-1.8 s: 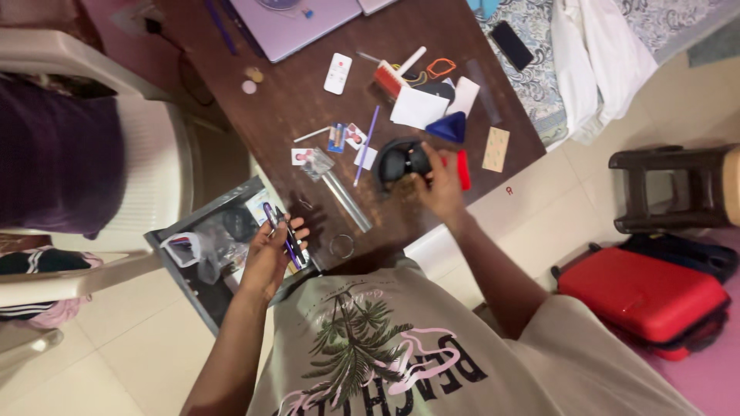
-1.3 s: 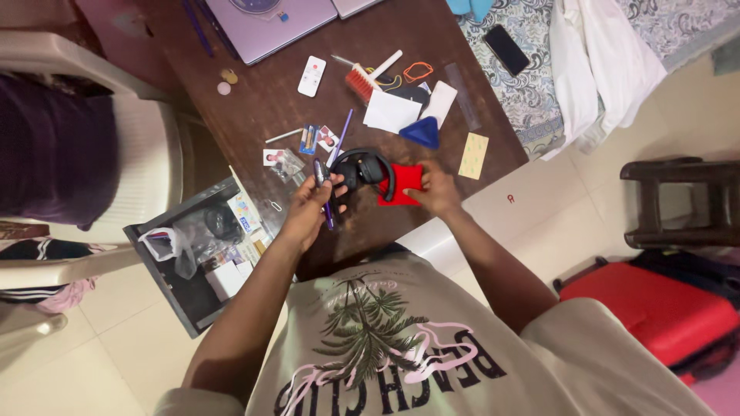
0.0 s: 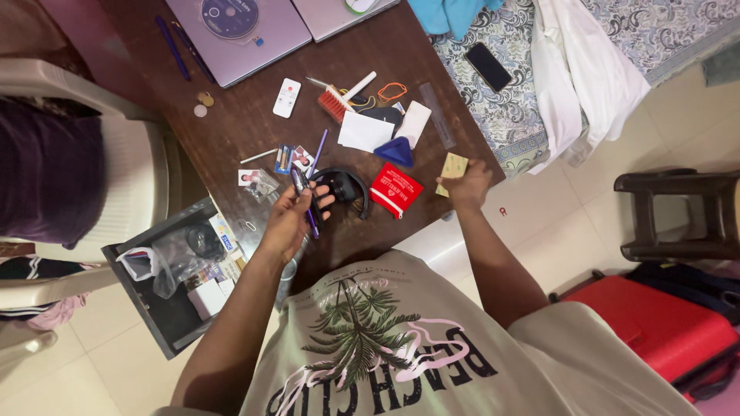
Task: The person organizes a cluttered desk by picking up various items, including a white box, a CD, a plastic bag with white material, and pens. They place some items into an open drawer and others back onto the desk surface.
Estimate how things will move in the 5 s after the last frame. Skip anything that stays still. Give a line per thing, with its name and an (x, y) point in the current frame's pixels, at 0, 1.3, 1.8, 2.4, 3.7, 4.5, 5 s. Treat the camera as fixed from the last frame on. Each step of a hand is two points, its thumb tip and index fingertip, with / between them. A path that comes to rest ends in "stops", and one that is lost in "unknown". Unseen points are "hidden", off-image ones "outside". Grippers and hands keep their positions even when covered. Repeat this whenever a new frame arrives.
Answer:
bunch of purple and black pens: (305, 202) (287, 223) (170, 339) (164, 331) (251, 264) (247, 260) (195, 289)
flat yellow packet: (452, 172) (381, 166) (255, 223) (185, 322) (271, 269) hidden hidden
left hand: (306, 191)/(316, 183) (285, 215)/(293, 206) (163, 334)/(169, 324) (187, 319)/(192, 311) (269, 267)/(265, 265) (261, 267)/(256, 261) (197, 300)/(208, 294)
right hand: (438, 180)/(469, 164) (382, 167)/(385, 160) (264, 229)/(264, 227) (180, 333)/(162, 323) (276, 267)/(278, 258) (253, 267)/(258, 262) (193, 315)/(199, 288)

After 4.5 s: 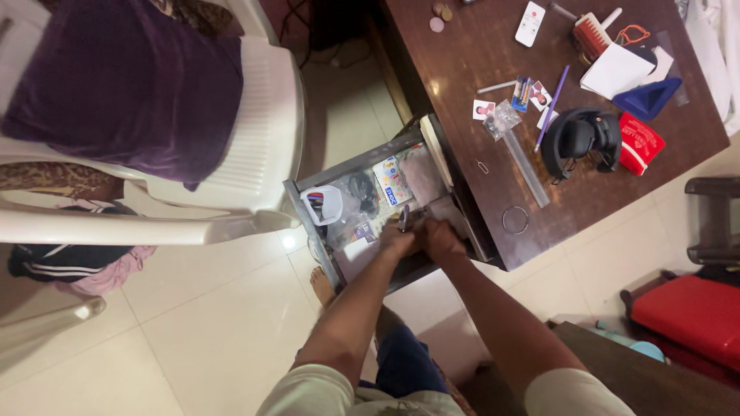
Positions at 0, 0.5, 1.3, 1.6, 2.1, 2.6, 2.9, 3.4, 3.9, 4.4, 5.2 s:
bunch of purple and black pens: (404, 218) (404, 238) (634, 178) (661, 142) (684, 130) (682, 123) stops
folded white paper: (615, 72) (615, 72) (615, 72) (615, 72) (620, 79) (666, 78) (617, 111) (545, 157) (492, 172) (534, 141) (552, 155)
left hand: (418, 227)/(406, 221) (404, 251)/(408, 246) (541, 211)/(531, 207) (601, 154)/(597, 147) (602, 74)/(630, 46) (670, 97)/(649, 62) (579, 121)/(572, 127) (522, 177)/(513, 153) (413, 189)/(417, 188) (426, 184)/(437, 191) (521, 171)/(509, 155)
right hand: (416, 225)/(422, 221) (432, 264)/(442, 232) (657, 191)/(655, 186) (672, 155)/(672, 157) (681, 161)/(702, 142) (684, 116)/(694, 84) (665, 119)/(664, 81) (575, 145)/(566, 133) (561, 137)/(547, 140) (646, 123)/(685, 130) (575, 190)/(581, 121)

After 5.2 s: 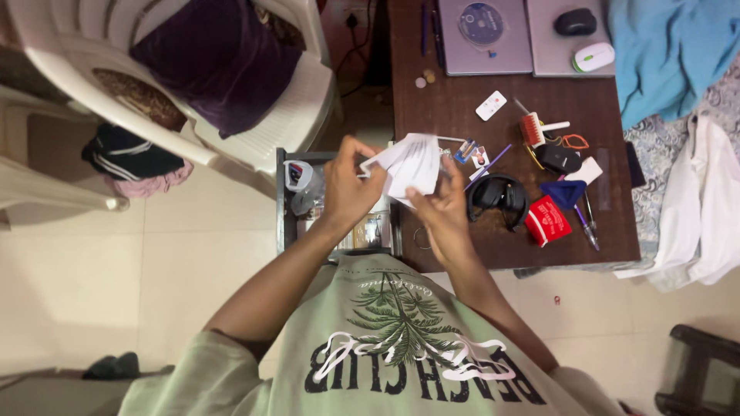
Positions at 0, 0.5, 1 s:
folded white paper: (407, 166) (402, 191) (410, 169)
left hand: (377, 164)/(370, 150) (379, 179)/(392, 143) (387, 166)/(380, 156)
right hand: (413, 193)/(441, 157) (412, 180)/(412, 156) (425, 171)/(451, 156)

